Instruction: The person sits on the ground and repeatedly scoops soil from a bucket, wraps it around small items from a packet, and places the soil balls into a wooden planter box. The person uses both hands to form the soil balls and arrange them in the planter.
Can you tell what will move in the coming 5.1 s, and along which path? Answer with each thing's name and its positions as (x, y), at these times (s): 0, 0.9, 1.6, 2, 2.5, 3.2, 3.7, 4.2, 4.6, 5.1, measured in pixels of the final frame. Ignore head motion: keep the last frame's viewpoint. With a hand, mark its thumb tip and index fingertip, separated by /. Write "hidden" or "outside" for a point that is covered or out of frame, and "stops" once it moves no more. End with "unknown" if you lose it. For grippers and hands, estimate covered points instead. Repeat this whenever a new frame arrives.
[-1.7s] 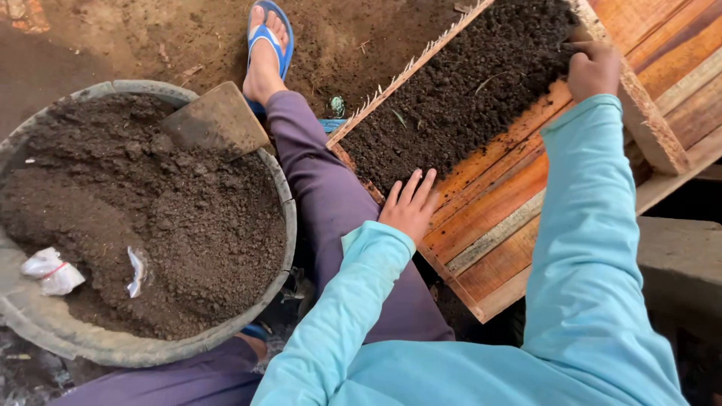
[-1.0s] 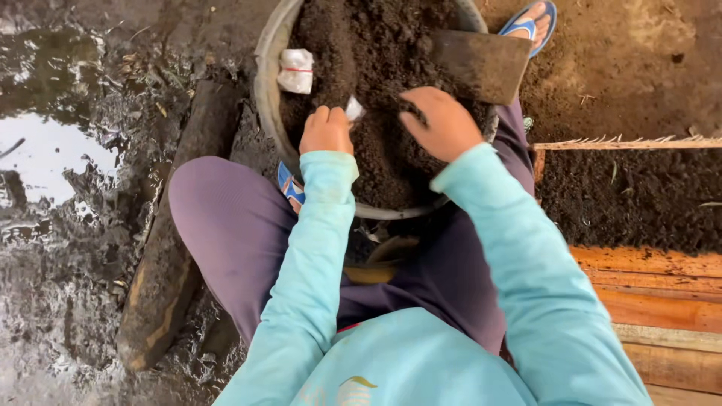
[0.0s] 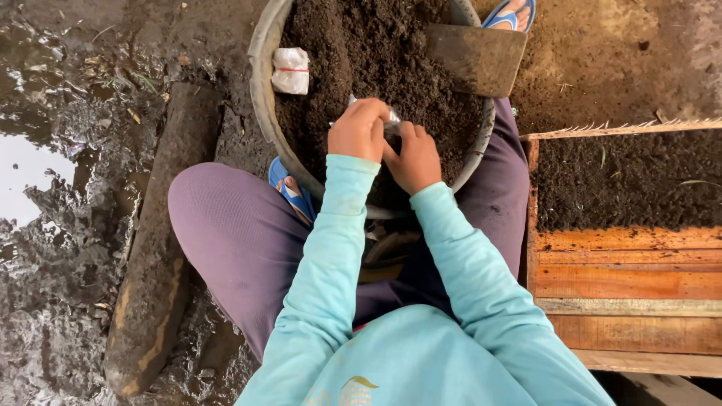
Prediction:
small plastic soil sleeve: (390, 122) (408, 140) (403, 126) (418, 142) (537, 152) outside hidden hidden hidden hidden
small plastic soil sleeve: hidden hidden hidden hidden hidden hidden hidden hidden (363, 122) (406, 117)
left hand: (375, 114)/(380, 114) (407, 145)/(406, 130) (400, 127)/(403, 110) (415, 154)/(411, 134) (489, 130)/(484, 130) (578, 243)/(612, 236) (363, 121)/(363, 95) (357, 112)/(350, 120) (343, 118)/(340, 111) (397, 131)/(404, 110)
right hand: (377, 141)/(402, 135) (441, 139)/(420, 120) (435, 108)/(424, 110) (443, 128)/(428, 98) (522, 160)/(541, 137) outside (629, 111)/(626, 101) (370, 121)/(375, 108) (377, 112)/(375, 104) (449, 88)/(432, 83)

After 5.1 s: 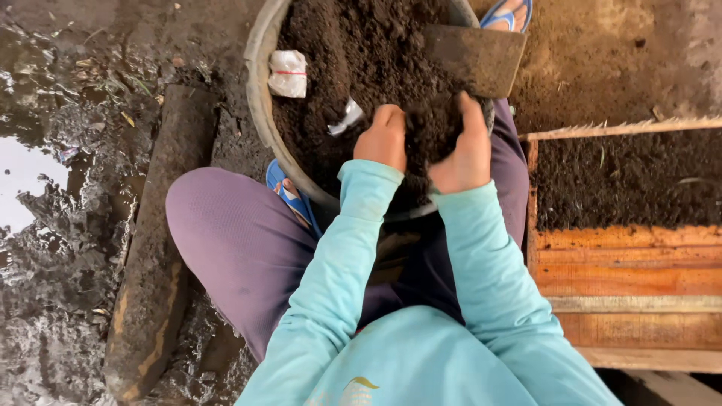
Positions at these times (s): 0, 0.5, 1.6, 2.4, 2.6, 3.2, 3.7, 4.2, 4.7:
small plastic soil sleeve: (404, 126) (412, 145) (412, 154) outside outside outside hidden hidden hidden
left hand: (396, 140)/(402, 119) (408, 155)/(406, 134) (406, 151)/(407, 132) (574, 248)/(616, 236) (576, 255)/(618, 234) (575, 250)/(621, 230) (581, 248)/(623, 226) (561, 248)/(593, 237) (356, 134)/(347, 106)
right hand: (447, 99)/(430, 93) (443, 145)/(420, 128) (407, 169)/(411, 143) outside outside outside outside outside (560, 111)/(562, 89)

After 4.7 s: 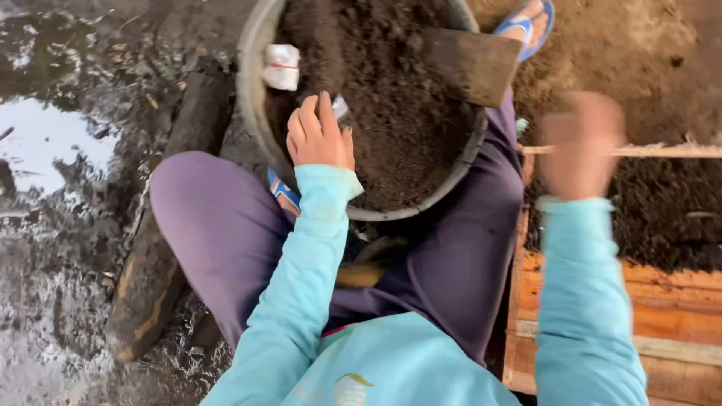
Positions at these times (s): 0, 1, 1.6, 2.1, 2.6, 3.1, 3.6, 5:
small plastic soil sleeve: hidden (360, 140) (405, 128) (398, 142) (453, 149) outside outside hidden
left hand: (347, 130)/(337, 102) (350, 130)/(348, 119) (390, 142)/(400, 123) (396, 147)/(398, 131) (407, 115)/(405, 103) (559, 265)/(602, 269) (558, 260)/(602, 259) (465, 180)/(461, 142)
right hand: (568, 128)/(571, 105) (389, 122)/(395, 118) (451, 82)/(436, 80) (423, 146)/(402, 135) (438, 159)/(455, 129) outside outside outside

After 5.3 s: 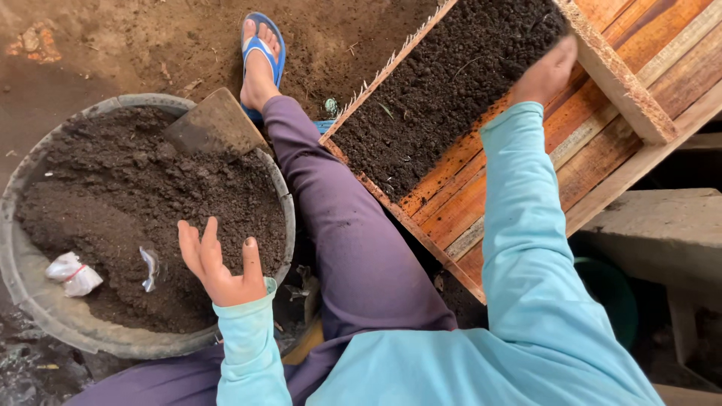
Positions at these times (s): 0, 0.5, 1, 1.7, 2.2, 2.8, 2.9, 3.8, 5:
left hand: (249, 241)/(215, 221) (237, 248)/(197, 232) (398, 235)/(401, 208) (407, 228)/(410, 202) (409, 226)/(410, 201) (409, 231)/(410, 201) (409, 231)/(411, 201) (412, 228)/(413, 200) (406, 223)/(408, 198)
right hand: (568, 43)/(574, 34) (441, 167)/(448, 164) (404, 187)/(407, 179) (426, 142)/(463, 132) (452, 111)/(489, 104) (486, 79)/(525, 78) (480, 79)/(521, 76) (525, 32)/(558, 30) (558, 16)/(549, 14)

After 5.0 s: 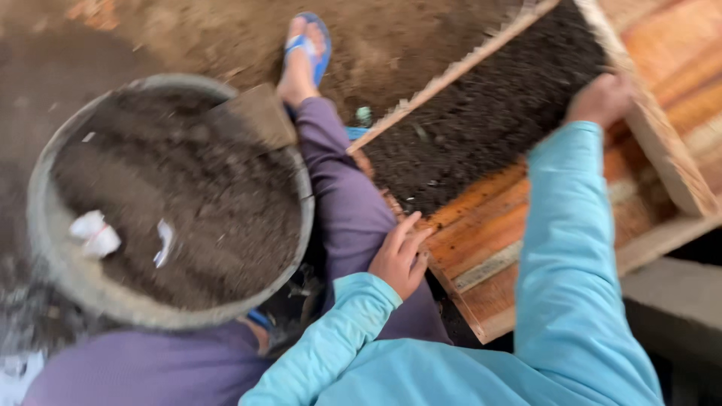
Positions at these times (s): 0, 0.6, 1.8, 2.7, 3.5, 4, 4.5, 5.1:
small stack of clear plastic sleeves: (165, 242) (169, 220) (163, 229) stops
small plastic soil sleeve: hidden hidden (157, 232) (231, 230) (635, 78) (623, 79) hidden hidden
left hand: (421, 251)/(429, 227) (183, 246)/(175, 240) (151, 245)/(152, 247) (228, 231)/(226, 218) (438, 244)/(456, 227) (440, 236)/(452, 218) (431, 238)/(435, 216) (169, 248)/(130, 237)
right hand: (619, 78)/(610, 73) (231, 199)/(227, 191) (224, 236)/(213, 217) (230, 250)/(204, 223) (636, 90)/(647, 71) (637, 100)/(636, 79) (630, 101)/(641, 89) (478, 158)/(503, 151)

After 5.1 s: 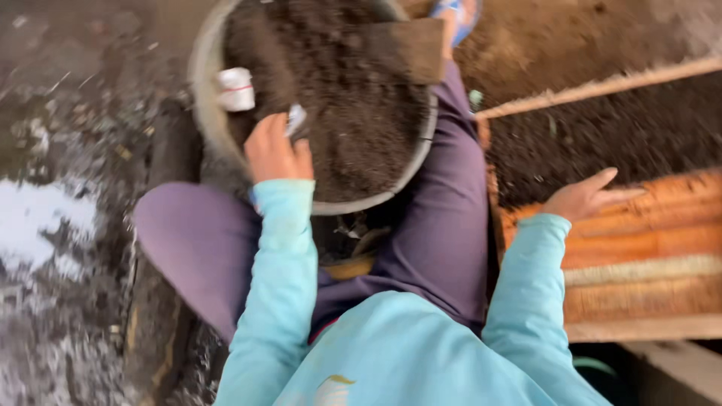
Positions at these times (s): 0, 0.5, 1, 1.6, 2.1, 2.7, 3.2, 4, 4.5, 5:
flat wooden scraper board: (400, 50) (384, 47) outside (364, 68) (274, 108) (318, 78) (308, 100) (303, 67) (332, 123) (344, 121)
white plastic bundle with red band: (236, 89) (236, 89) (236, 89) (236, 89) (213, 100) (179, 100) (160, 97) (11, 79) stops
small stack of clear plastic sleeves: (294, 120) (299, 122) (303, 125) (301, 120) hidden hidden hidden hidden (287, 151) (280, 149)
left hand: (304, 142)/(286, 116) (296, 138)/(291, 131) (295, 156)/(295, 149) (293, 131)/(290, 127) (220, 95)/(207, 103) (239, 120)/(229, 121) (257, 124)/(254, 118) (285, 157)/(289, 150) (275, 163)/(273, 157) (269, 152)/(268, 158)
right hand: (604, 172)/(633, 174) (371, 66)/(388, 21) outside (333, 76)/(345, 66) (234, 130)/(236, 135) (281, 82)/(290, 89) (282, 120)/(282, 115) (266, 84)/(280, 75) (299, 133)/(313, 120) (319, 133)/(329, 120)

